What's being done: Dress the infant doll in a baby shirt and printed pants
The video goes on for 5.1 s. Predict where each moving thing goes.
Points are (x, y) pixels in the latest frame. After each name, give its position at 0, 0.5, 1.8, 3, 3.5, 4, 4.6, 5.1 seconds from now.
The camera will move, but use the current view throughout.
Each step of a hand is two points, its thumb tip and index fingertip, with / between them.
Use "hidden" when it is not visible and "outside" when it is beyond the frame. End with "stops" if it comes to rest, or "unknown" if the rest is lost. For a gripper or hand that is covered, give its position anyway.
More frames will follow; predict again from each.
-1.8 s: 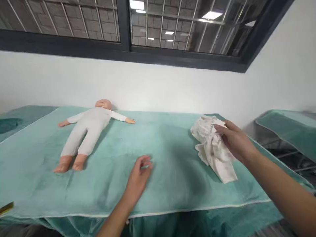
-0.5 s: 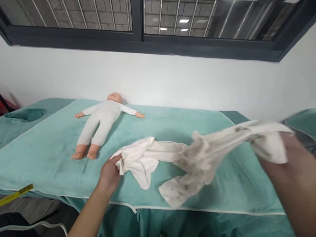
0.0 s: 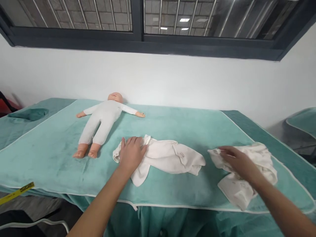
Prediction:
white baby shirt: (160, 157) (160, 160) (171, 179) (162, 162) (161, 152) (162, 136) (159, 137) (158, 138)
left hand: (146, 147)/(145, 142) (146, 135)/(148, 131) (164, 146)/(170, 147) (139, 142)/(141, 136) (147, 137)/(147, 127) (153, 129)/(151, 122) (126, 131)/(128, 128) (123, 119)/(123, 116)
right hand: (221, 153)/(218, 151) (158, 141)/(152, 140) (174, 142)/(165, 140) (182, 146)/(175, 141) (170, 139)/(174, 131) (168, 127)/(170, 122) (158, 131)/(158, 126) (151, 123)/(151, 121)

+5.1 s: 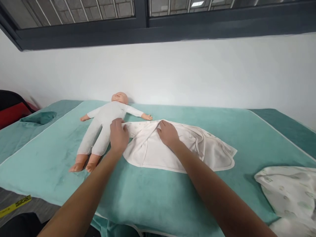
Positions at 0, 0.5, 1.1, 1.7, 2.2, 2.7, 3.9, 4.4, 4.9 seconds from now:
white baby shirt: (168, 147) (173, 146) (173, 147) (176, 147) (171, 147) stops
left hand: (125, 125)/(125, 121) (146, 171)/(157, 163) (152, 174)/(155, 177) (155, 176)/(161, 173) (217, 174)/(214, 165) (214, 171)/(217, 172) (219, 183)/(217, 185) (178, 179)/(182, 176) (166, 170)/(172, 168)
right hand: (158, 129)/(159, 124) (156, 130)/(158, 124) (156, 130)/(157, 125) (163, 171)/(155, 161) (205, 137)/(205, 139) (210, 125)/(207, 131) (174, 140)/(173, 133) (177, 133)/(178, 127) (171, 151)/(173, 139)

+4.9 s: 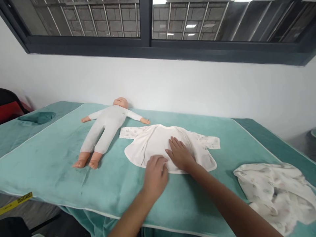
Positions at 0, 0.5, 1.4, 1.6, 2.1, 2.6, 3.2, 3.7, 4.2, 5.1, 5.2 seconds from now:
infant doll: (111, 119) (111, 119) (111, 119) (111, 119) (111, 119) (111, 119) (112, 120) (121, 120) (169, 146) (176, 145) (176, 145)
white baby shirt: (167, 148) (165, 148) (167, 148) (167, 148) (164, 152) (164, 152) (164, 152) (164, 152) (164, 152) (156, 154) (156, 154)
left hand: (163, 165)/(168, 163) (132, 142)/(133, 138) (136, 166)/(140, 167) (135, 168)/(138, 170) (131, 169)/(136, 172) (106, 150)/(112, 144) (102, 117)/(107, 121) (103, 120)/(111, 119) (155, 147)/(156, 141) (142, 136)/(141, 137) (141, 135)/(141, 137)
right hand: (167, 151)/(169, 141) (167, 154)/(166, 145) (195, 171)/(191, 171) (197, 175)/(196, 177) (166, 155)/(163, 149) (157, 163)/(156, 149) (123, 111)/(128, 110) (123, 102)/(128, 106) unknown

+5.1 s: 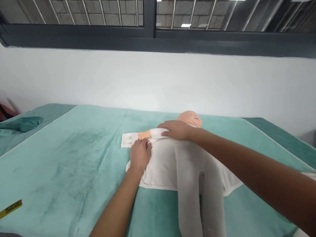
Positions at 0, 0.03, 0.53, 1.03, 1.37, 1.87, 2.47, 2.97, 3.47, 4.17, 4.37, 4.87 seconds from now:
infant doll: (195, 157) (196, 157) (200, 162) (197, 160) (198, 156) (185, 152) (181, 150) (183, 155) (183, 155) (170, 152) (170, 152) (164, 148)
white baby shirt: (165, 165) (166, 165) (167, 164) (167, 164) (168, 162) (161, 161) (169, 147) (172, 157) (199, 162) (191, 163) (191, 165) (203, 163)
left hand: (149, 144)/(149, 146) (148, 144)/(148, 146) (144, 139)/(144, 142) (154, 143)/(154, 146) (148, 140)/(151, 142) (160, 136)/(161, 142) (182, 167)/(189, 161) (177, 190)/(178, 193) (191, 131)/(193, 132) (205, 131)/(207, 129) (201, 135)/(204, 135) (203, 142)/(201, 134)
right hand: (161, 134)/(157, 132) (162, 135)/(158, 133) (161, 139)/(161, 136) (159, 138)/(161, 137) (214, 145)/(217, 156) (199, 144)/(197, 141) (196, 144)/(189, 144) (196, 145)/(191, 141) (196, 147)/(189, 139) (212, 146)/(210, 143) (211, 146)/(212, 149) (229, 140)/(222, 140)

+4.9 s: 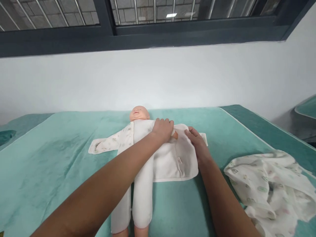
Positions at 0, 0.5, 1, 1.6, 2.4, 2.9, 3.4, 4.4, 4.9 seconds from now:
infant doll: (138, 146) (142, 149) (142, 152) (142, 152) (137, 159) (132, 151) (110, 182) stops
white baby shirt: (165, 157) (148, 144) (144, 147) (140, 150) (138, 151) (137, 140) (137, 144) stops
printed baby pants: (271, 190) (271, 190) (271, 190) (271, 190) (191, 172) (179, 160) (180, 173) hidden hidden
left hand: (171, 135)/(171, 128) (150, 125)/(156, 125) (143, 137)/(145, 129) (113, 182)/(119, 168) (127, 175)/(122, 157) (129, 158)/(124, 148) (162, 184)/(166, 171) (61, 139)/(46, 133) unknown
right hand: (185, 131)/(184, 132) (173, 173)/(158, 154) (163, 154)/(161, 155) (197, 207)/(191, 196) (165, 164)/(168, 164) (159, 158)/(159, 152) (191, 162)/(196, 157) unknown

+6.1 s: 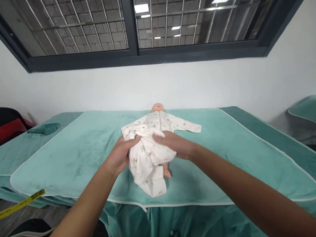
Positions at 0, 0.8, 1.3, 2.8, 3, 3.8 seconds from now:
infant doll: (158, 125) (158, 125) (164, 128) hidden (164, 126) (163, 123)
printed baby pants: (149, 158) (163, 186) (167, 182) (169, 163) (170, 163) (162, 152)
left hand: (144, 137)/(146, 130) (155, 174)/(162, 171) (170, 170)/(172, 158) (171, 151)/(170, 146) (173, 152)/(172, 145) (159, 135)/(155, 135)
right hand: (150, 137)/(145, 145) (173, 171)/(172, 175) (174, 164)/(171, 161) unknown

